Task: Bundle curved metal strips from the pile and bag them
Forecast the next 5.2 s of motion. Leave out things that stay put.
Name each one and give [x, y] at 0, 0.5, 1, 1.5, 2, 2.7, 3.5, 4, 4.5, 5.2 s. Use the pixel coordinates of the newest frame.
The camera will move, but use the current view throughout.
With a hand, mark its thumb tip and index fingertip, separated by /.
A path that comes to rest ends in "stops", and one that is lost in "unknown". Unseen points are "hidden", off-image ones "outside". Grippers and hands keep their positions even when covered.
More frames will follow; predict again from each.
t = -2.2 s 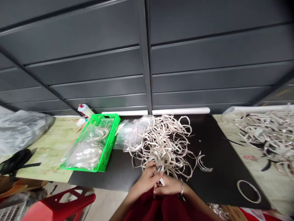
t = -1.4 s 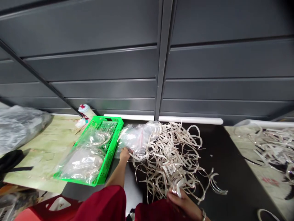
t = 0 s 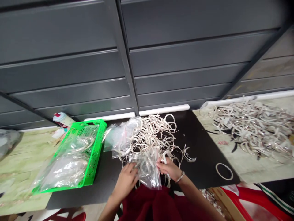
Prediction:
bundle of curved metal strips: [164, 158] [156, 164] [157, 166] [157, 163] [166, 155] [170, 154] [170, 159] hidden hidden [149, 175]
small clear zip bag: [148, 169] [149, 174] [149, 176] [149, 177] [149, 171] [148, 164] [151, 177] [149, 177] [151, 174] [148, 173]
left hand: [135, 176]/[138, 174] [151, 169]/[148, 177] [149, 172]/[148, 180] [140, 171]/[146, 160] [138, 173]/[145, 162] [140, 175]/[139, 158] [143, 166]/[146, 166] [146, 169]/[151, 171] [144, 172]/[149, 174] [143, 172]/[146, 172]
right hand: [157, 163]/[158, 167] [147, 177]/[150, 178] [149, 178]/[152, 180] [149, 172]/[153, 176] [157, 163]/[159, 168] [160, 160]/[157, 159] [160, 163]/[159, 163] unknown

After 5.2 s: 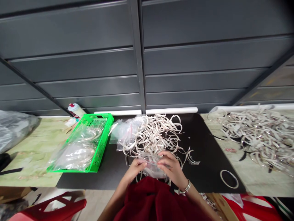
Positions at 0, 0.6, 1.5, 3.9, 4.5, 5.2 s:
bundle of curved metal strips: [152, 167] [151, 159] [151, 167] hidden hidden hidden
small clear zip bag: [152, 166] [151, 154] [151, 166] hidden hidden hidden
bundle of curved metal strips: hidden hidden hidden [131, 155] [148, 161] [135, 159]
left hand: [147, 164]/[149, 165] [144, 154]/[145, 156] [142, 160]/[143, 168] [131, 156]/[131, 153] [149, 160]/[150, 161] [136, 150]/[136, 152]
right hand: [159, 164]/[158, 163] [161, 157]/[159, 159] [161, 161]/[159, 165] [156, 150]/[152, 143] [165, 149]/[161, 154] [156, 150]/[156, 149]

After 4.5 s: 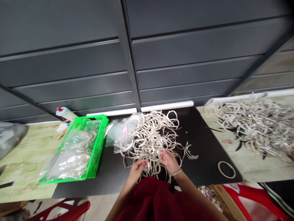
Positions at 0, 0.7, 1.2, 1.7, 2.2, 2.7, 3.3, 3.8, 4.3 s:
bundle of curved metal strips: [146, 164] [132, 163] [139, 160] [134, 160] [140, 165] [132, 161] [144, 156] [145, 159] [135, 167]
left hand: [146, 163]/[148, 163] [132, 154]/[133, 156] [141, 160]/[142, 154] [133, 155]/[136, 155] [140, 161]/[144, 163] [131, 160]/[136, 160] [148, 164]/[148, 158] [149, 169]/[149, 167] [134, 161]/[136, 162]
right hand: [163, 149]/[159, 154] [153, 151]/[154, 149] [149, 151]/[151, 150] [151, 164]/[148, 166] [148, 151]/[143, 151] [144, 148]/[144, 150] [146, 159]/[147, 163] [146, 162]/[144, 164] [161, 147]/[158, 147]

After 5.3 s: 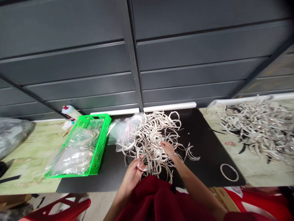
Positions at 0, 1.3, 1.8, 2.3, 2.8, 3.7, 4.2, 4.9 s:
bundle of curved metal strips: [140, 165] [140, 163] [137, 164] [143, 163] [145, 156] [154, 160] [143, 159] [126, 161]
left hand: [141, 160]/[143, 158] [143, 159]/[143, 155] [134, 159]/[138, 155] [139, 155]/[144, 156] [148, 164]/[150, 167] [157, 170]/[156, 177] [145, 161]/[147, 167] [125, 161]/[130, 159]
right hand: [161, 144]/[160, 147] [150, 163]/[146, 167] [159, 148]/[158, 151] [153, 166]/[150, 168] [153, 164]/[152, 166] [152, 160]/[150, 163] [158, 140]/[157, 140] [154, 135]/[155, 136]

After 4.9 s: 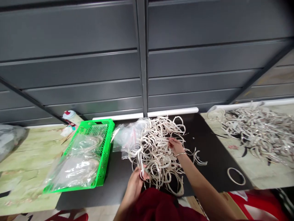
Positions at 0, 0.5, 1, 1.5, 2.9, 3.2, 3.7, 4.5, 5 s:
bundle of curved metal strips: [142, 169] [127, 165] [126, 169] [156, 170] [159, 163] [158, 163] [161, 164] [163, 163] [162, 162]
left hand: [142, 169]/[146, 167] [125, 164]/[129, 164] [123, 163]/[126, 163] [141, 164]/[142, 168] [161, 173]/[161, 180] [162, 174]/[163, 180] [162, 175]/[162, 183] [165, 175]/[162, 183] [162, 172]/[160, 182]
right hand: [165, 141]/[165, 141] [139, 169]/[141, 165] [137, 173]/[139, 171] [166, 163]/[163, 162] [159, 166]/[158, 172] [158, 168]/[153, 170] [161, 163]/[154, 164] [159, 166]/[156, 166] [159, 167]/[156, 164]

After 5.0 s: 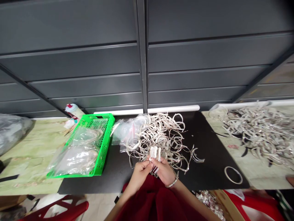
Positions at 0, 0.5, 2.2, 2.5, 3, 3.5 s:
bundle of curved metal strips: [155, 155] [153, 157] hidden [163, 146] [165, 153] [162, 157]
small clear zip bag: hidden hidden [126, 136] [139, 146] [148, 157] [150, 166]
left hand: [154, 164]/[152, 173] [157, 169]/[157, 168] [124, 133]/[124, 134] [136, 142]/[135, 148] [145, 154]/[144, 160] [151, 161]/[147, 166]
right hand: [152, 159]/[149, 157] [150, 180]/[143, 166] unknown

